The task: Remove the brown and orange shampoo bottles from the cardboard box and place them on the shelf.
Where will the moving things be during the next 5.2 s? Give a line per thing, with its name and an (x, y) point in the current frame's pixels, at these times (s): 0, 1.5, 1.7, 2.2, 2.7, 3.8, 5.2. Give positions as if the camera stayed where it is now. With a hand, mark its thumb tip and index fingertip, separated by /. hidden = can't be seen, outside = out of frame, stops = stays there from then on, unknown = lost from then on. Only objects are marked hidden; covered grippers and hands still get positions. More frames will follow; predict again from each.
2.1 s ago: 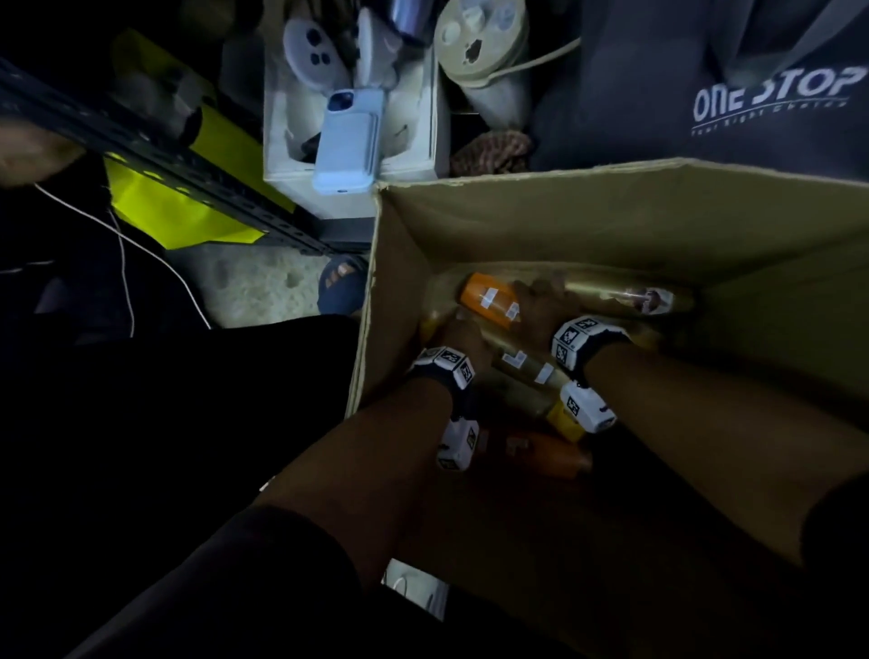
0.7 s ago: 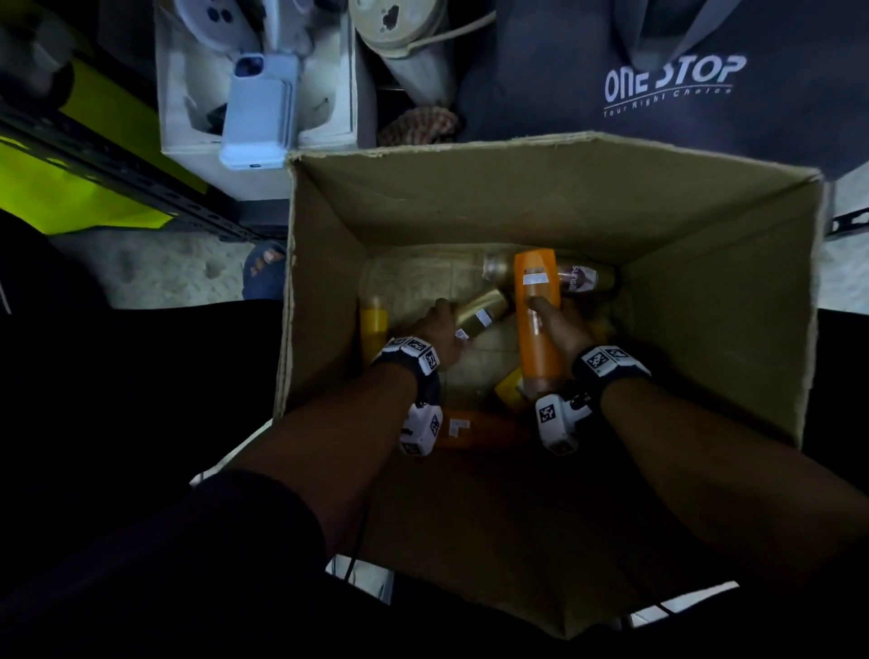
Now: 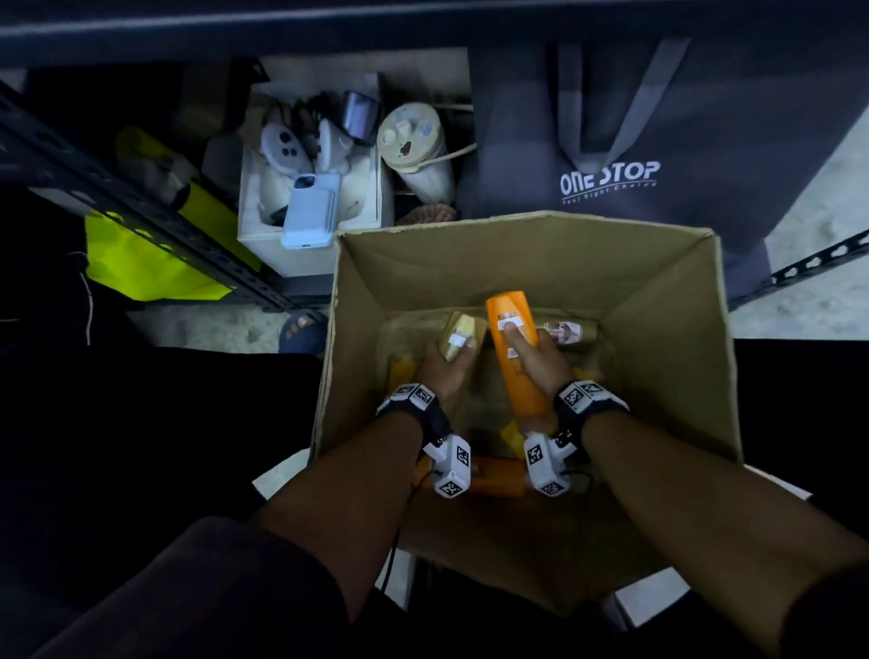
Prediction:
brown shampoo bottle: (456, 348) (475, 185) (503, 73) hidden hidden outside outside
orange shampoo bottle: (517, 356) (618, 165) (715, 18) hidden hidden hidden outside
left hand: (472, 339)/(435, 342) (504, 114)/(478, 107) outside unknown
right hand: (507, 320)/(519, 332) (647, 79)/(616, 64) outside unknown

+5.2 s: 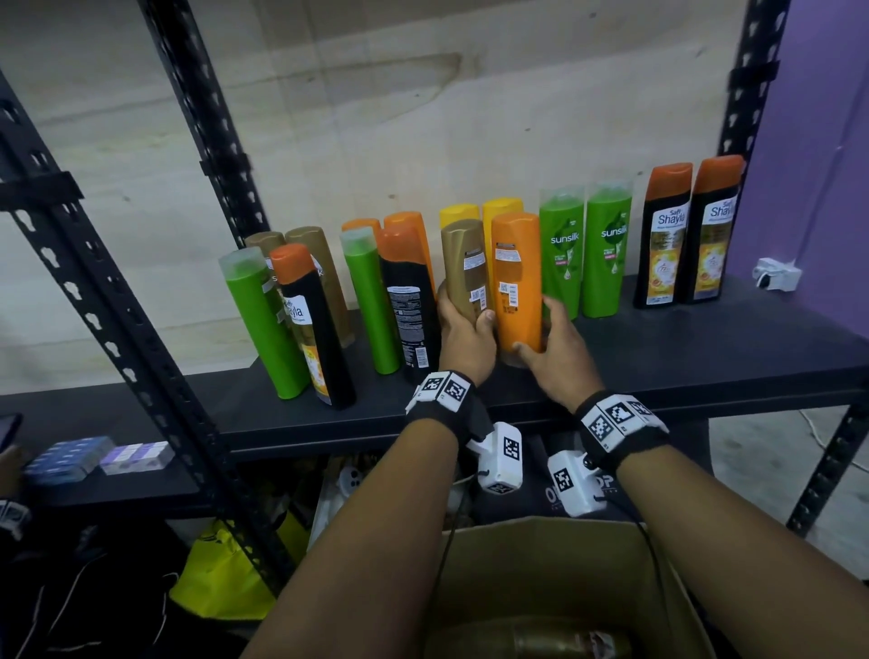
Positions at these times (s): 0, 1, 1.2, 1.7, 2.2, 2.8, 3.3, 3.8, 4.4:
brown shampoo bottle: (570, 641) (570, 641) (570, 641) (570, 641) (570, 641) (570, 641) (570, 641) (570, 641) outside
left hand: (487, 315)/(444, 284) (477, 354)/(451, 316) (475, 345)/(460, 325) (486, 411)/(477, 423) (476, 578)/(456, 580) outside outside (518, 647)/(522, 631) outside
right hand: (514, 346)/(539, 298) (522, 339)/(540, 311) (525, 342)/(539, 314) (528, 430)/(540, 441) (523, 558)/(536, 575) outside/(568, 651) outside outside outside

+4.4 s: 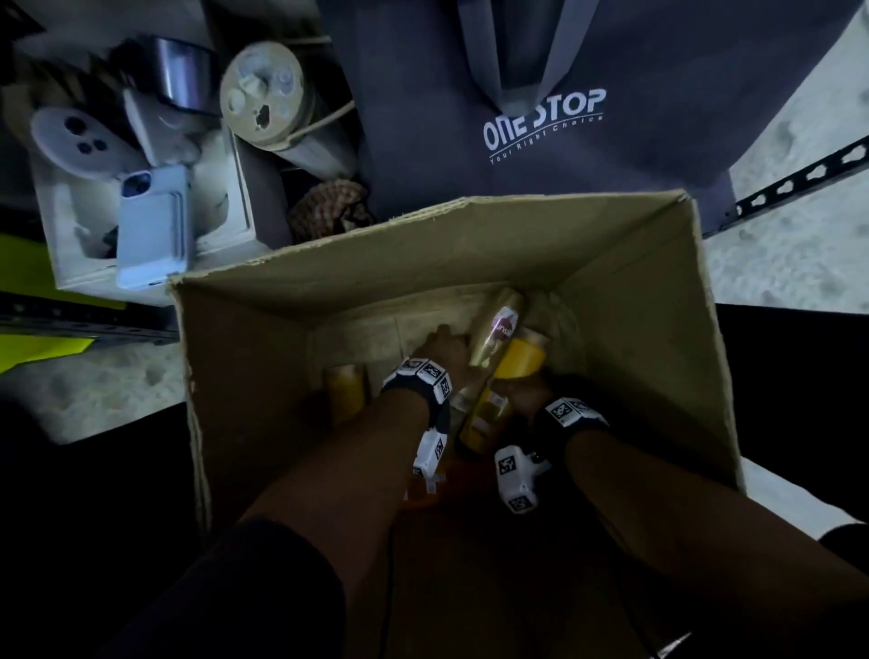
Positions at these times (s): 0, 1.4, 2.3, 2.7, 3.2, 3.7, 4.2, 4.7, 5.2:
brown shampoo bottle: (489, 347) (431, 368) (442, 379) (448, 381) (425, 376) (416, 383) (432, 389) hidden hidden
yellow shampoo bottle: (505, 387) (491, 337) (496, 341) (499, 344) (497, 352) (502, 373) (591, 349) hidden hidden
left hand: (484, 370)/(467, 345) (458, 383)/(431, 326) (466, 399)/(427, 338) (465, 403)/(443, 337) (452, 353)/(423, 332) (446, 318)/(414, 288) (492, 212)/(434, 164) unknown
right hand: (491, 390)/(509, 385) (479, 356)/(495, 309) (484, 376)/(502, 323) (479, 374)/(496, 334) (485, 336)/(495, 313) (480, 311)/(472, 290) (608, 219)/(542, 178) unknown

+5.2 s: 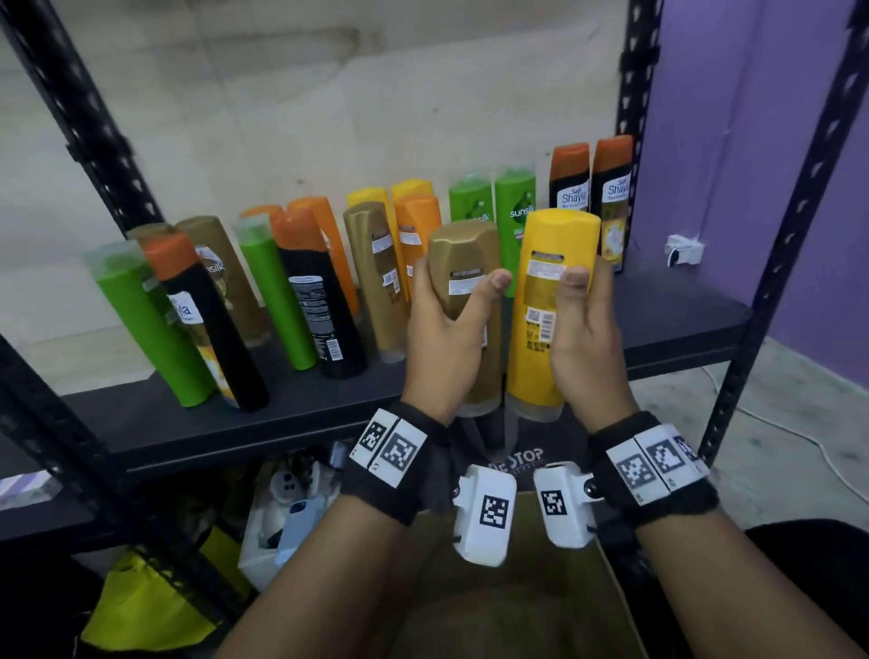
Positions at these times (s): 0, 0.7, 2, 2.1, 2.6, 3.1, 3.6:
brown shampoo bottle: (468, 315) (479, 277) (484, 257) stops
yellow shampoo bottle: (550, 312) (567, 274) (534, 257) (533, 256) (527, 248) stops
left hand: (496, 270)/(463, 250) (503, 243)/(468, 223) (498, 289)/(460, 255) (498, 305)/(458, 256) (497, 314)/(458, 268) (491, 317)/(457, 269) (480, 330)/(478, 309)
right hand: (581, 266)/(565, 250) (580, 226)/(581, 210) (531, 298)/(551, 269) (532, 295)/(551, 266) (530, 299)/(547, 265) (528, 301)/(544, 283) (526, 309)/(528, 295)

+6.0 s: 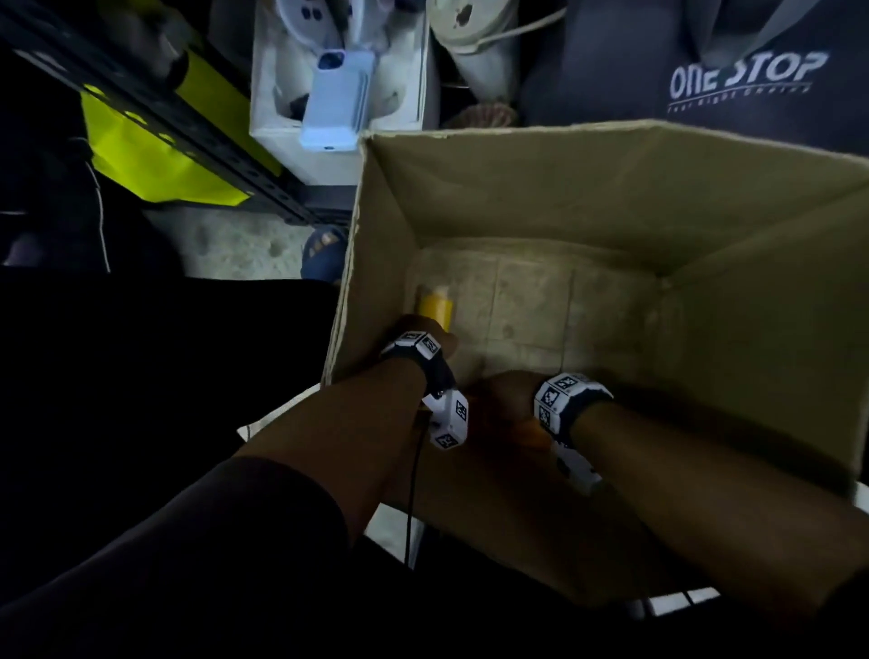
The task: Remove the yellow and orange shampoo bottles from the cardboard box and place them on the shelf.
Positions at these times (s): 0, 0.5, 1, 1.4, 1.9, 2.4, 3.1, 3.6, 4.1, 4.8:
yellow shampoo bottle: hidden (451, 337) (457, 338) (471, 309) (492, 299) (514, 296) (529, 284) (521, 283) (518, 279) (508, 287)
orange shampoo bottle: hidden hidden (500, 397) (548, 330) (566, 305) (563, 307) (570, 304) (570, 295) (570, 285) (601, 290)

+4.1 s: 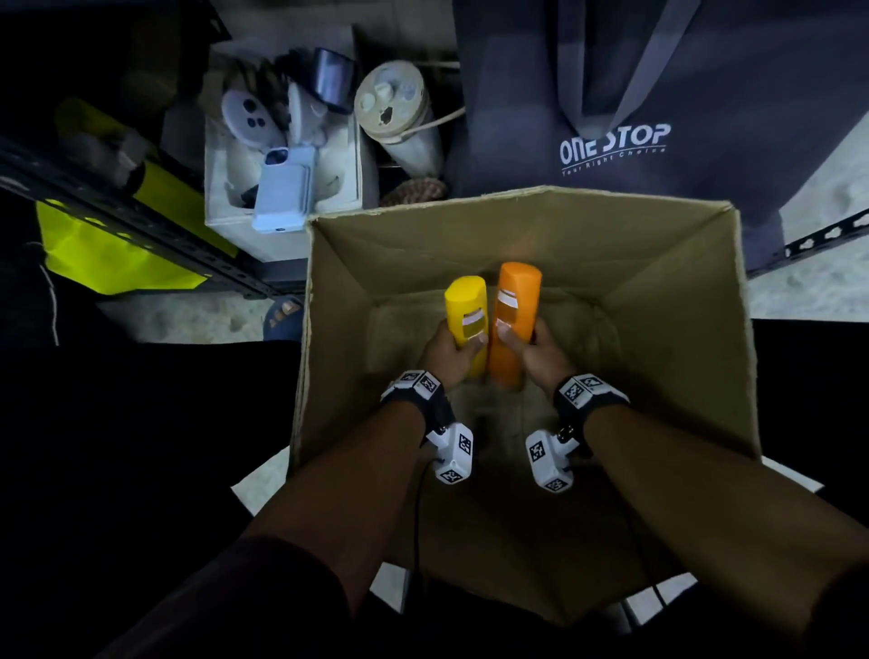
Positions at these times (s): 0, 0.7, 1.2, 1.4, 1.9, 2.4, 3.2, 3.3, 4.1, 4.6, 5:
yellow shampoo bottle: (467, 323) (457, 332) (481, 300) (503, 264) (615, 117) hidden hidden hidden hidden hidden hidden
orange shampoo bottle: (513, 323) (538, 331) (591, 310) (634, 277) outside hidden hidden hidden hidden hidden hidden
left hand: (485, 336)/(470, 322) (473, 335)/(456, 323) (519, 270)/(500, 262) (548, 232)/(528, 221) (764, 22)/outside unknown
right hand: (499, 325)/(511, 315) (519, 304)/(536, 306) (582, 244)/(571, 250) (625, 215)/(607, 211) outside unknown

